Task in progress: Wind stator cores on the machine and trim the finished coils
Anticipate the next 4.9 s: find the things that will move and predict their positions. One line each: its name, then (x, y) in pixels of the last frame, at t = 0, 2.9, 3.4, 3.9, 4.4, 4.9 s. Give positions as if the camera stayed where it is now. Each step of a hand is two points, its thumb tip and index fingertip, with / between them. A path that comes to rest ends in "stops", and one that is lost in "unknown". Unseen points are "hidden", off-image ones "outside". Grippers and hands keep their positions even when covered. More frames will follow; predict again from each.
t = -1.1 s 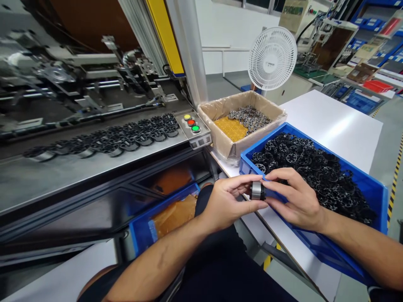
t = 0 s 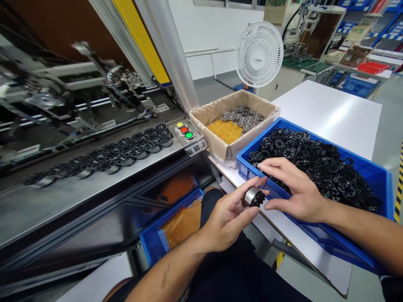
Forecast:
silver stator core: hidden hidden (256, 181) (261, 186) (259, 186) (265, 188)
left hand: (259, 211)/(263, 179) (240, 120)/(240, 111) (268, 201)/(262, 172) (273, 207)/(265, 176) (271, 207)/(264, 175) (270, 203)/(273, 173)
right hand: (262, 208)/(254, 177) (288, 159)/(283, 154) (274, 183)/(267, 179) (274, 194)/(266, 180) (270, 194)/(264, 181) (267, 195)/(263, 163)

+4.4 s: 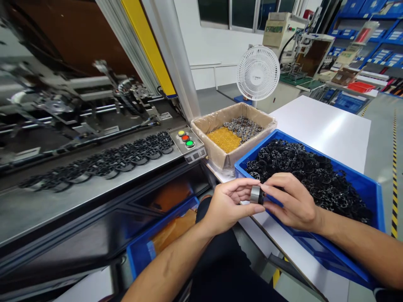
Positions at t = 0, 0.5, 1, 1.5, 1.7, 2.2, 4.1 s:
silver stator core: (255, 195) (261, 197) (238, 183) (244, 192) (252, 199) (253, 201) (75, 189)
black plastic end cap: (261, 196) (266, 200) (236, 186) (239, 193) hidden hidden hidden
black plastic end cap: hidden hidden hidden (274, 168) (266, 199) (260, 201) hidden
left hand: (267, 216)/(260, 185) (266, 212)/(269, 183) (247, 191)/(246, 178) (255, 206)/(253, 182) (263, 222)/(259, 187) (266, 224)/(261, 189) (93, 191)/(93, 181)
right hand: (266, 203)/(260, 190) (263, 204)/(259, 173) (280, 168)/(277, 167) (276, 172)/(272, 167) (271, 198)/(262, 195) (265, 207)/(258, 196) unknown

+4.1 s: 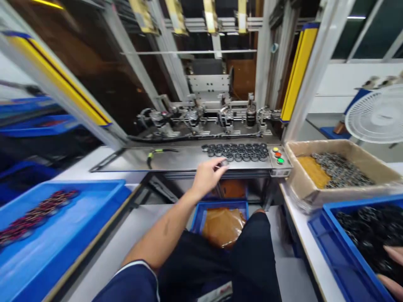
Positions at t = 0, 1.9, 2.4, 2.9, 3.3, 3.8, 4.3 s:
silver stator core: hidden hidden (337, 222) (363, 260) (378, 278) (377, 275) (377, 280)
black plastic end cap: hidden hidden (378, 262) (399, 288) (400, 291) (392, 285) (388, 290)

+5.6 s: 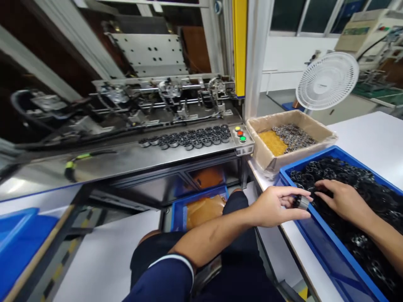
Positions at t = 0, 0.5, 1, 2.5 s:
silver stator core: (303, 202) (302, 202) (303, 206) (301, 210)
black plastic end cap: (314, 190) (311, 206) (312, 209) (307, 215)
left hand: (316, 223)/(315, 195) (316, 229)/(312, 196) (316, 233)/(310, 199) (315, 238)/(309, 204)
right hand: (318, 192)/(315, 187) (315, 218)/(314, 212) (316, 215)/(315, 201) (313, 227)/(308, 209)

